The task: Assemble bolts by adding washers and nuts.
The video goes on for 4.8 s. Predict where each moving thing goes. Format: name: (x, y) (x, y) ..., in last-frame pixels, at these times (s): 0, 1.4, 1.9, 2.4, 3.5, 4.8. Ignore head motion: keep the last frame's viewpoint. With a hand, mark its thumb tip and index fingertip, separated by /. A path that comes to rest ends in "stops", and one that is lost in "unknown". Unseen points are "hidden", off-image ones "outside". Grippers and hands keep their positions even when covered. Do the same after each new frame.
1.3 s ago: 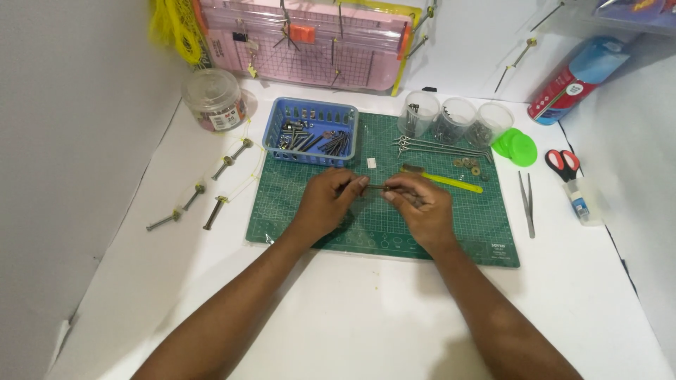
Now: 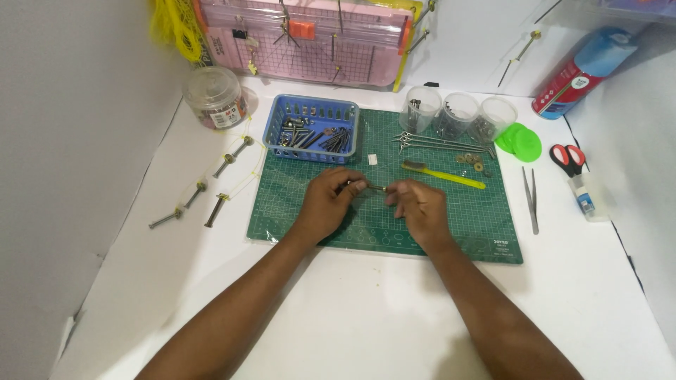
yellow-handled brush: (445, 176) (445, 176) (445, 176) (445, 176) (445, 176) (353, 151)
small silver nut: (384, 189) (382, 189) (386, 193) (385, 188) (393, 185) (462, 174)
left hand: (363, 185)/(365, 183) (362, 186)/(366, 190) (366, 192)/(369, 191) (364, 189)/(368, 189) (371, 203)/(374, 190) (284, 146)/(281, 144)
right hand: (399, 187)/(389, 191) (396, 190)/(390, 189) (382, 201)/(382, 188) (381, 203)/(385, 181) (392, 193)/(391, 182) (344, 175)/(349, 139)

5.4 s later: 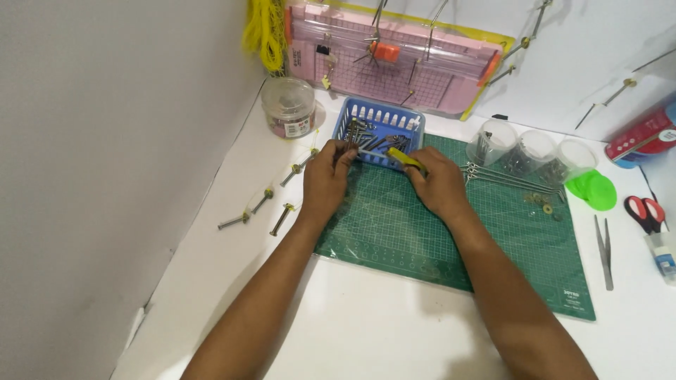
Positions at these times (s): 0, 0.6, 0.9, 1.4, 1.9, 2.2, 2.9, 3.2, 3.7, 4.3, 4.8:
long dark metal bolt: hidden hidden (441, 187) (435, 194) (434, 203) (440, 195) (442, 190) (436, 190) (435, 190) (428, 200) (432, 199)
yellow-handled brush: (410, 163) (487, 168) (459, 206) (479, 193) (463, 207) (488, 208) (486, 187) (482, 189) (450, 207) stops
left hand: (353, 153)/(351, 150) (389, 177)/(386, 172) (434, 208)/(426, 202) (425, 203)/(421, 206) (435, 214)/(421, 210) (439, 213)/(423, 207) (434, 206)/(424, 204) (423, 201)/(422, 207) (419, 200)/(420, 207) (417, 206)/(416, 213) (423, 207)/(421, 212)
right hand: (404, 169)/(406, 158) (475, 178)/(480, 156) (464, 212)/(462, 200) (474, 202)/(473, 192) (466, 214)/(465, 204) (493, 208)/(493, 199) (478, 201)/(476, 192) (476, 198)/(476, 188) (458, 209)/(458, 197) (452, 211)/(450, 201) (451, 214)/(451, 203)

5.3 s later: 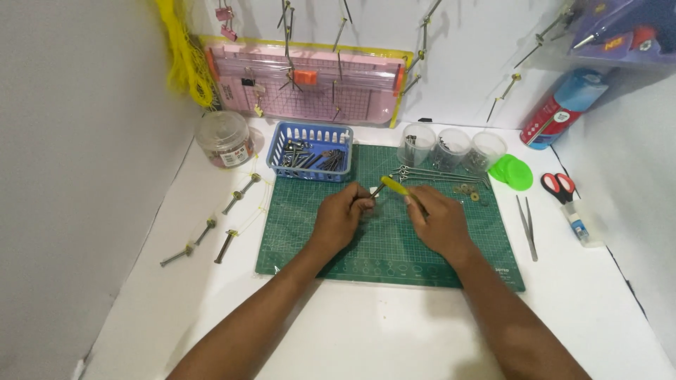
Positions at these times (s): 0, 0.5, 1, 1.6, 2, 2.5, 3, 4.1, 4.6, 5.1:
long dark metal bolt: (376, 193) (389, 183) (385, 185) (384, 181) (382, 188) (387, 183) (385, 188) (383, 185) (378, 184) (378, 189)
yellow-handled brush: (405, 192) (406, 197) (400, 202) (417, 184) (413, 189) (398, 199) (406, 192) (398, 202) (411, 189) (409, 196)
right hand: (404, 203)/(405, 192) (412, 203)/(411, 191) (402, 209)/(400, 198) (416, 192)/(417, 183) (415, 193)/(415, 184) (403, 205)/(402, 195) (406, 202)/(404, 193) (399, 209)/(398, 200) (412, 198)/(412, 189) (415, 198)/(414, 188)

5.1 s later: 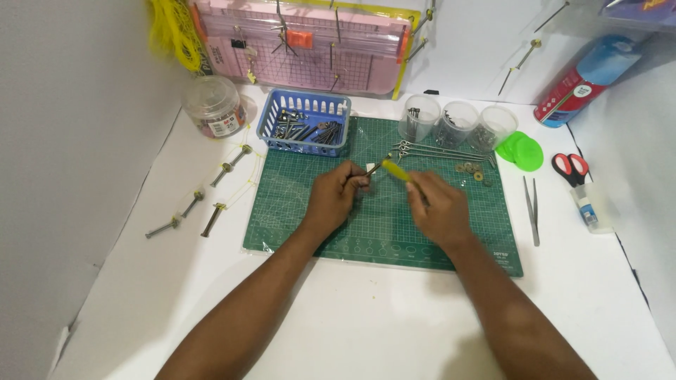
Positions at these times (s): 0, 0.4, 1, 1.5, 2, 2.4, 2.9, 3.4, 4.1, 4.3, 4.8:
long dark metal bolt: (375, 169) (385, 173) (391, 184) (391, 191) (389, 194) (379, 166) (379, 171) (379, 165) (380, 166) (377, 169) (382, 167)
yellow-handled brush: (407, 178) (426, 170) (412, 179) (411, 180) (409, 180) (393, 186) (411, 169) (394, 185) (391, 186) (410, 171) (391, 184)
left hand: (364, 178)/(364, 180) (370, 181)/(369, 187) (380, 189)/(381, 197) (384, 203)/(386, 191) (384, 206)/(385, 199) (365, 183)/(369, 175) (363, 186)/(371, 180) (366, 179)/(369, 176) stops
right hand: (414, 181)/(413, 170) (423, 172)/(427, 158) (404, 184)/(404, 171) (408, 187)/(404, 178) (406, 188)/(402, 180) (403, 185)/(401, 181) (411, 176)/(412, 170) (401, 185)/(402, 178) (396, 188)/(397, 181) (412, 176)/(412, 169) (396, 187)/(399, 179)

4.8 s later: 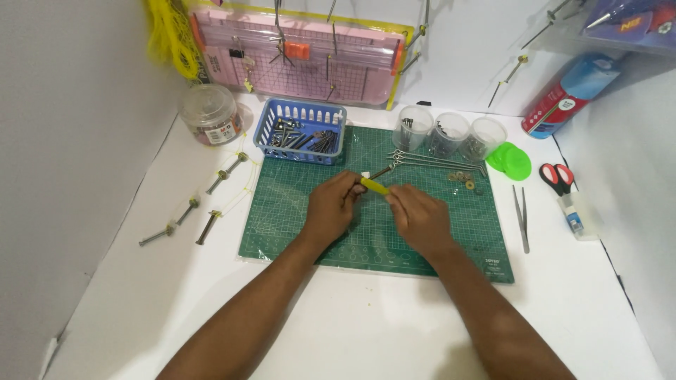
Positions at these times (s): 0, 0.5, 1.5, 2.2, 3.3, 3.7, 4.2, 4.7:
yellow-handled brush: (387, 192) (401, 180) (399, 182) (394, 189) (386, 192) (387, 190) (403, 181) (401, 184)
right hand: (392, 195)/(394, 188) (402, 187)/(401, 181) (399, 190)/(399, 184) (394, 193)/(395, 187) (389, 196)/(389, 190) (389, 197)/(390, 190) (403, 187)/(404, 179) (405, 187)/(404, 180)

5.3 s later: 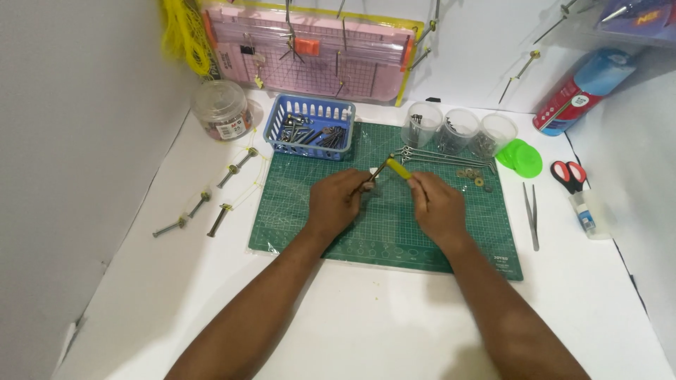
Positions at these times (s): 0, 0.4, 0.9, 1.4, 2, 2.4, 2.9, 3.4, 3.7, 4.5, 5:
yellow-handled brush: (409, 176) (417, 173) (399, 188) (403, 178) (391, 189) (395, 187) (411, 176) stops
left hand: (365, 184)/(371, 175) (371, 189)/(373, 182) (367, 181)/(373, 179) (370, 183)/(378, 186) (372, 185)/(379, 187) (374, 185)/(379, 182) (368, 186)/(370, 180) (367, 187)/(371, 180) (365, 187)/(370, 180) (360, 183)/(369, 177) (361, 176)/(365, 181)
right hand: (408, 185)/(408, 178) (417, 178)/(417, 171) (404, 189)/(404, 185) (402, 185)/(403, 179) (396, 193)/(397, 187) (397, 192)/(398, 185) (408, 184)/(409, 177) (415, 182)/(415, 175) (412, 182)/(411, 176) (421, 177)/(415, 176) (415, 180)/(416, 176)

